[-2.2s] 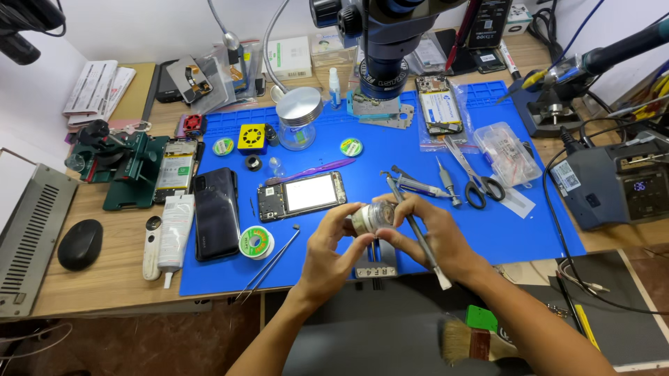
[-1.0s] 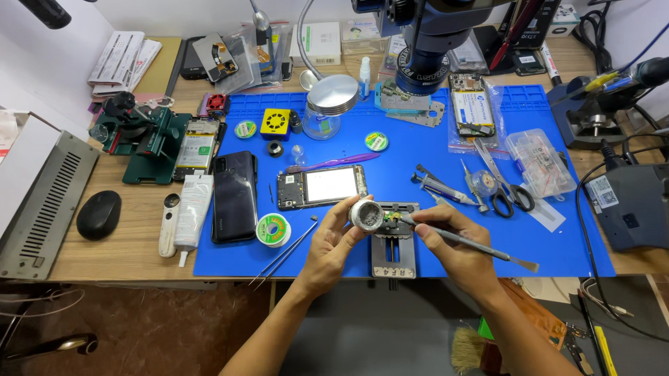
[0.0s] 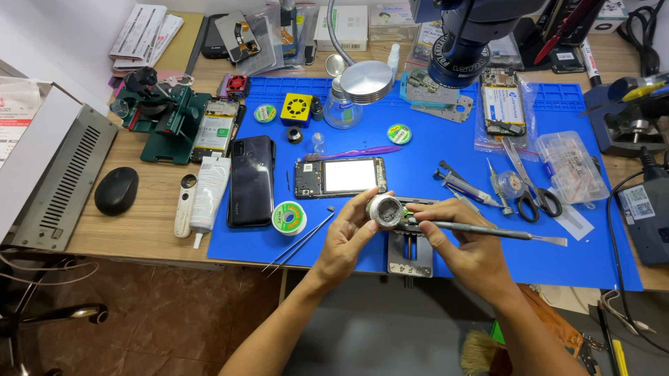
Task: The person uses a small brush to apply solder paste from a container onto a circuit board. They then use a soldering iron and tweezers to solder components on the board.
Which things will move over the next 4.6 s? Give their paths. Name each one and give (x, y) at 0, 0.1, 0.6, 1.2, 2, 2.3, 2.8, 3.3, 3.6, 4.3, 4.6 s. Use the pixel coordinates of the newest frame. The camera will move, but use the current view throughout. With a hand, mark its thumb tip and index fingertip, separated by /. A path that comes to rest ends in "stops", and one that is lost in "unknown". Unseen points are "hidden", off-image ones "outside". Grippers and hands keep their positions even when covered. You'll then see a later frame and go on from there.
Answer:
small solder paste jar: (385, 211) (385, 211) (386, 212) (386, 213) (388, 215) (390, 217) (387, 218) (386, 218) (386, 216) (368, 222) (369, 220)
gray-handled brush applicator: (483, 231) (479, 233) (466, 234) (466, 232) (476, 203) (470, 202) (465, 219) (466, 223) (473, 211) (466, 209) (390, 255)
left hand: (377, 222)/(378, 187) (377, 222)/(379, 187) (381, 226)/(380, 189) (382, 227)/(383, 191) (382, 228)/(386, 192) (380, 224)/(387, 193) (378, 224)/(387, 192) (380, 226)/(388, 193) (380, 227)/(385, 192) (369, 238)/(363, 204) (393, 254)/(404, 261)
right hand: (418, 222)/(414, 217) (414, 224)/(412, 214) (405, 223)/(405, 216) (404, 220)/(406, 218) (434, 201)/(428, 208) (435, 199)/(426, 208) (414, 218)/(414, 215) (411, 222)/(412, 222) (420, 216)/(419, 220) (456, 230)/(440, 253) (399, 284)/(400, 308)

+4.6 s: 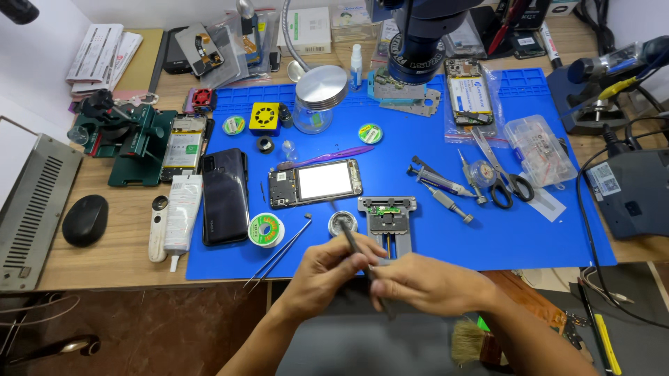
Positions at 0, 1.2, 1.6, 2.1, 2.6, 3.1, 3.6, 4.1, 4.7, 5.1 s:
gray-handled brush applicator: (362, 259) (296, 218) (295, 220) (295, 220) (295, 220) (295, 219) (294, 222) (288, 227) stops
metal holder with green circuit board: (389, 228) (386, 229) (385, 230) (387, 231) (386, 231) (386, 230) (391, 231) (420, 215) (412, 130) (410, 132)
left hand: (363, 258)/(376, 263) (303, 218)/(314, 213) (302, 220)/(312, 215) (303, 220)/(313, 215) (303, 221)/(313, 215) (303, 219)/(313, 214) (299, 219)/(315, 215) (295, 225)/(309, 220) stops
right hand: (373, 288)/(378, 310) (388, 238)/(387, 188) (389, 238)/(384, 187) (389, 237)/(387, 190) (388, 236)/(385, 189) (390, 236)/(388, 182) (380, 277)/(425, 217) (412, 250)/(451, 214) (394, 154)/(438, 139) (391, 155)/(435, 142)

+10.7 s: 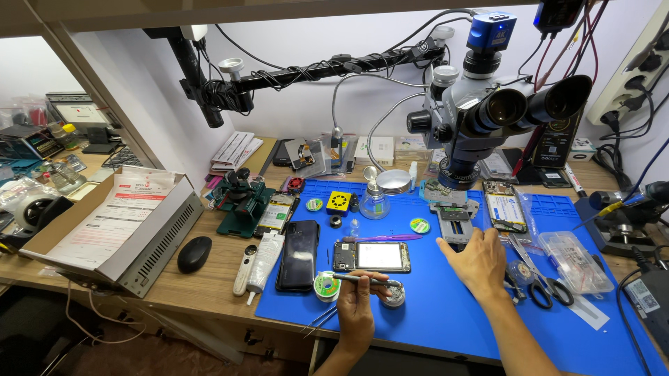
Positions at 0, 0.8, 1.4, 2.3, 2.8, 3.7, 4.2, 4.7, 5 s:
metal holder with green circuit board: (454, 221) (455, 229) (456, 227) (455, 228) (456, 229) (456, 230) (457, 230) (464, 295) (453, 309)
right hand: (440, 239)/(476, 234) (441, 246)/(476, 241) (444, 244)/(479, 237) (441, 247)/(480, 237) (441, 247)/(479, 239) (438, 245)/(479, 238) (441, 243)/(479, 243) (462, 327)/(495, 297) (458, 331)/(480, 308)

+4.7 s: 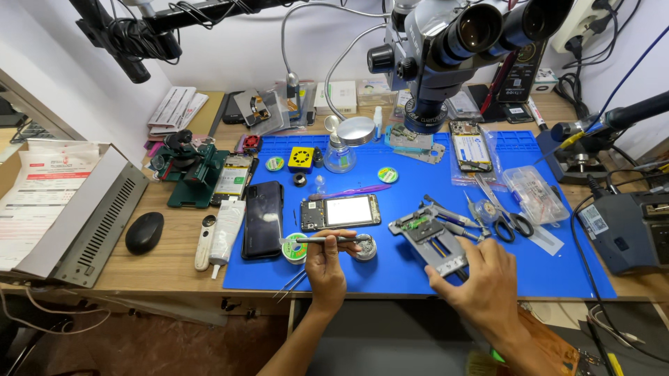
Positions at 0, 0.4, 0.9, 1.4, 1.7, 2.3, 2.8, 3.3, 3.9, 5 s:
gray-handled brush applicator: (323, 239) (324, 240) (330, 240) (332, 238) (328, 238) (326, 238) (324, 238) (324, 243) (307, 247) (348, 258)
metal holder with green circuit board: (431, 240) (421, 255) (421, 255) (421, 255) (421, 255) (421, 255) (421, 255) (421, 255) (419, 247) (411, 260)
blue flux syringe with plunger: (456, 217) (456, 217) (456, 217) (456, 217) (447, 212) (443, 192) (445, 194) stops
silver metal syringe dispenser: (460, 231) (460, 231) (460, 231) (460, 231) (454, 226) (467, 220) (478, 215) stops
left hand: (331, 237)/(343, 236) (332, 239)/(343, 236) (335, 237)/(346, 236) (336, 236)/(347, 234) (332, 236)/(343, 233) (333, 237)/(342, 233) (332, 237)/(342, 235) (331, 242)/(340, 238) (319, 243)/(317, 232) (365, 255)/(363, 246)
right hand: (429, 270)/(460, 238) (426, 275)/(446, 250) unknown

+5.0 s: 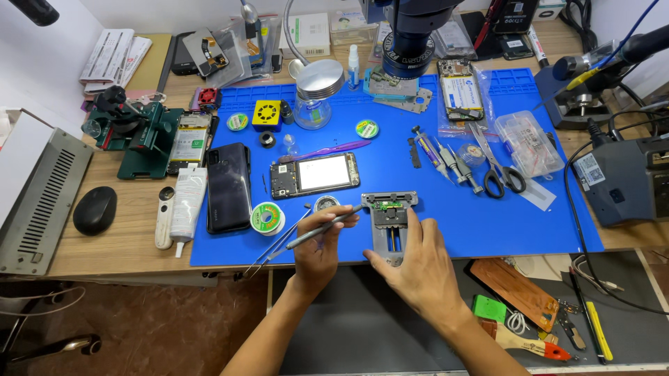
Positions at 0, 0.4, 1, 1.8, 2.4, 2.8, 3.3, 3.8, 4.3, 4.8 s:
gray-handled brush applicator: (318, 231) (317, 231) (324, 230) (329, 243) stops
blue flux syringe with plunger: (431, 151) (431, 151) (431, 148) (437, 175) (437, 185) (435, 187) (433, 185) (433, 184) (435, 183) (456, 184)
left hand: (337, 226)/(334, 216) (341, 224)/(340, 214) (344, 220)/(342, 216) (361, 227)/(361, 223) stops
right hand: (368, 256)/(411, 209) (368, 260)/(411, 209) (442, 155)/(448, 150) (473, 154)/(436, 166) (450, 163)/(437, 197) (444, 166)/(433, 199) (440, 164)/(432, 197) (440, 163)/(432, 196) (443, 163)/(434, 196) (471, 159)/(452, 198)

